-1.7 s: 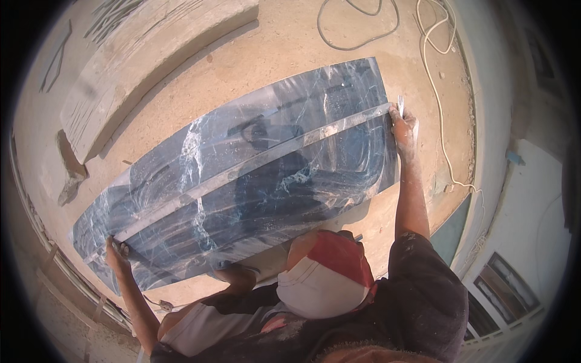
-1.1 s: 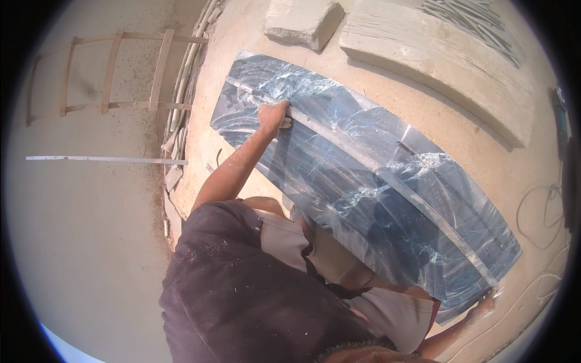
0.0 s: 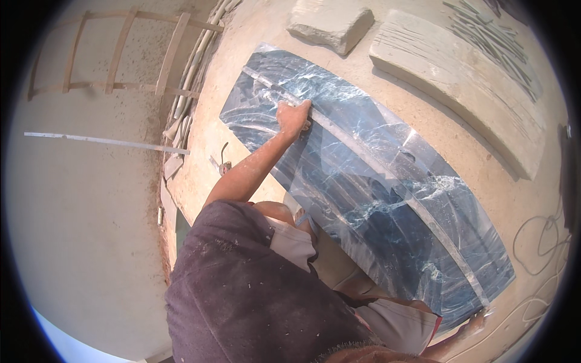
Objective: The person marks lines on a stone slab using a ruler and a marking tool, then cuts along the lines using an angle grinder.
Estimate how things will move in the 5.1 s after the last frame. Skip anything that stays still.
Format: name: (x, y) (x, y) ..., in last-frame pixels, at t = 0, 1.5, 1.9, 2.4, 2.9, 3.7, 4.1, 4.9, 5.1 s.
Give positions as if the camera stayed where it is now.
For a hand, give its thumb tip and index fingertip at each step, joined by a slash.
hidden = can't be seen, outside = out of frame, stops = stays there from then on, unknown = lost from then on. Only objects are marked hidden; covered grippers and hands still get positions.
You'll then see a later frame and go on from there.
long flat metal straightedge: (383, 170) (426, 226) (425, 225) (429, 228) (375, 171) (372, 168) (373, 168) (374, 169) (376, 176)
left hand: (309, 101)/(295, 108) (305, 116)/(281, 97) (303, 116)/(278, 95) (306, 118)/(282, 99) (298, 99)/(275, 102) (299, 99)/(280, 102) (299, 98)/(280, 102) (299, 98)/(279, 100) (297, 102)/(271, 98)

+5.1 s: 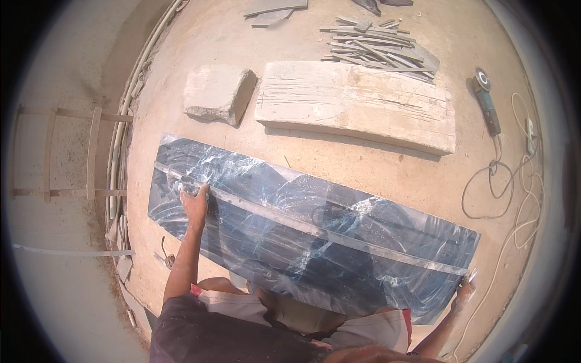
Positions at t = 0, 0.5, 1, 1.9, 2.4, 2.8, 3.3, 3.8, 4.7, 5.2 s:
long flat metal straightedge: (300, 226) (312, 227) (308, 225) (281, 214) (263, 208) (247, 202) (229, 196) (190, 174) (174, 168) (173, 168)
thin pen-like marking tool: (472, 276) (469, 277) (477, 290) outside (381, 252) (245, 185) (242, 195) (200, 173) (178, 165) (179, 167)
left hand: (208, 184)/(186, 185) (219, 192)/(191, 180) (229, 198)/(197, 183) (239, 197)/(207, 185) (240, 198)/(209, 186) unknown
right hand: (468, 275)/(465, 274) (465, 274)/(461, 272) (471, 280)/(472, 279) outside (364, 248)/(372, 248) (239, 186)/(245, 181) (240, 194)/(241, 192) (196, 174)/(201, 176) (176, 167)/(180, 168) (177, 167)/(181, 167)

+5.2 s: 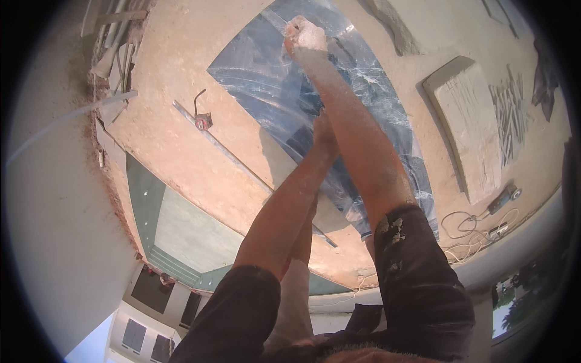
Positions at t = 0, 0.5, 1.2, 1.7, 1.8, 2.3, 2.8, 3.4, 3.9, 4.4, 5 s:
long flat metal straightedge: (274, 19) (274, 17) (272, 12) (274, 17) (273, 11) (304, 49) (308, 52) (297, 36) (355, 113) (348, 107) (350, 111)
thin pen-like marking tool: (294, 29) (291, 24) (287, 16) (291, 23) (287, 10) (342, 85) (327, 66) (316, 46) (372, 130) (361, 118) (364, 121)
left hand: (356, 122)/(347, 108) (347, 110)/(349, 106) (348, 112)/(352, 108) (346, 110)/(351, 106) (341, 107)/(348, 103) (358, 114)/(337, 80) (355, 119)/(339, 94) (351, 120)/(341, 99) (358, 118)/(329, 81) (356, 115)/(326, 79) (359, 120)/(327, 79)
right hand: (292, 29)/(294, 30) (287, 23)/(287, 24) (282, 18)/(283, 19) (285, 23)/(285, 23) (285, 15)/(285, 15) (336, 80)/(337, 81) (321, 66)/(322, 65) (312, 53)/(313, 56) (366, 122)/(366, 121) (356, 111)/(355, 111) (361, 117)/(360, 117)

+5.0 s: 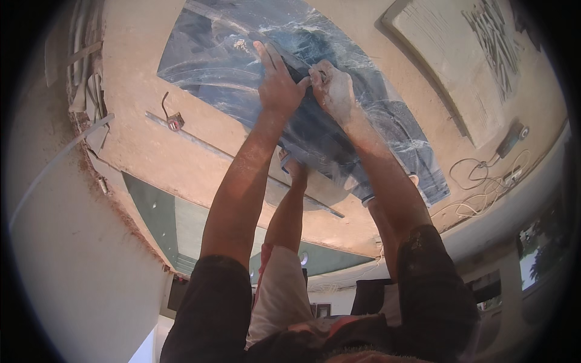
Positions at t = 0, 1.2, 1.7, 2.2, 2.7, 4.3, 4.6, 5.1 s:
long flat metal straightedge: (302, 70) (330, 98) (328, 100) (323, 89) (325, 89) (326, 91) stops
thin pen-like marking tool: (320, 75) (353, 104) (352, 107) (354, 111) (360, 117) (352, 109) (373, 131) (388, 148)
left hand: (315, 77)/(267, 45) (300, 74)/(254, 42) (298, 76)/(251, 43) (310, 80)/(261, 45) (310, 78)/(260, 44) (307, 77)/(256, 41) stops
right hand: (315, 72)/(316, 73) (344, 109)/(345, 108) (346, 115)/(349, 113) (351, 108)/(350, 108) (358, 117)/(358, 117) (353, 113)/(354, 111) (372, 132)/(371, 132) (388, 150)/(388, 150)

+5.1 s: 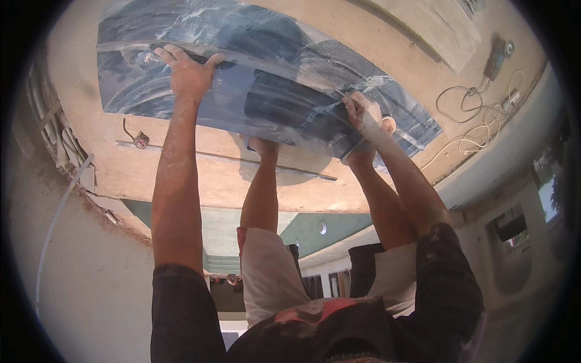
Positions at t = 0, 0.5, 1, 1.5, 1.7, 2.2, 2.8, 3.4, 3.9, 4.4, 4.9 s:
long flat metal straightedge: (254, 63) (254, 64) (255, 62) (267, 67) (268, 66) (285, 74) (297, 77) (302, 75) (299, 72) (307, 81) (311, 82)
thin pen-like marking tool: (344, 95) (340, 94) (335, 91) (320, 85) (338, 97) (334, 95) (334, 97) (350, 102) (350, 98) (364, 104) (335, 89)
left hand: (223, 56)/(164, 47) (221, 56)/(162, 48) (223, 57)/(163, 48) (217, 56)/(158, 48) (217, 56)/(159, 47) (316, 91)/(267, 66) (319, 89)/(269, 69) (319, 84)/(268, 62) (320, 82)/(272, 60) (317, 81)/(268, 61) (315, 84)/(264, 61)
right hand: (344, 98)/(345, 98) (339, 98)/(342, 96) (335, 95)/(337, 95) (316, 89)/(319, 85) (336, 100)/(340, 98) (335, 99)/(341, 99) (337, 102)/(338, 100) (351, 105)/(351, 104) (352, 103)/(353, 102) (364, 107)/(364, 104) (338, 93)/(336, 89)

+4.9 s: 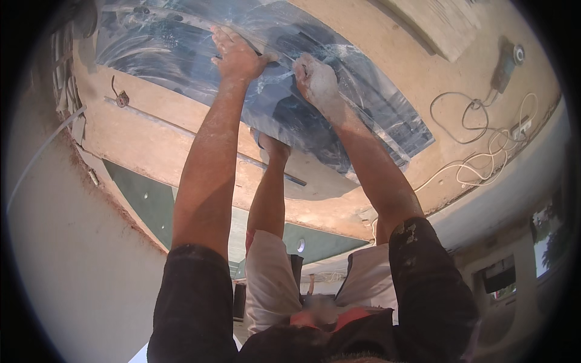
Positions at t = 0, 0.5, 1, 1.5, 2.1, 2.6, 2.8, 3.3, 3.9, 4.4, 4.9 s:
long flat metal straightedge: (271, 54) (269, 53) hidden hidden hidden (275, 56) (276, 56) (277, 56) (278, 57) (278, 56) (281, 60)
thin pen-like marking tool: (295, 63) (287, 58) (309, 73) (295, 64) (329, 88) (348, 100) (340, 94) (324, 82) (300, 66) (299, 63) (364, 114)
right hand: (296, 65)/(297, 63) (296, 65)/(296, 66) (316, 81)/(318, 80) (304, 74)/(304, 72) (332, 89)/(333, 89) (347, 104)/(348, 104) (340, 96)/(341, 94) (326, 87)/(328, 87) (310, 74)/(310, 73) (307, 72)/(308, 70) (367, 121)/(367, 119)

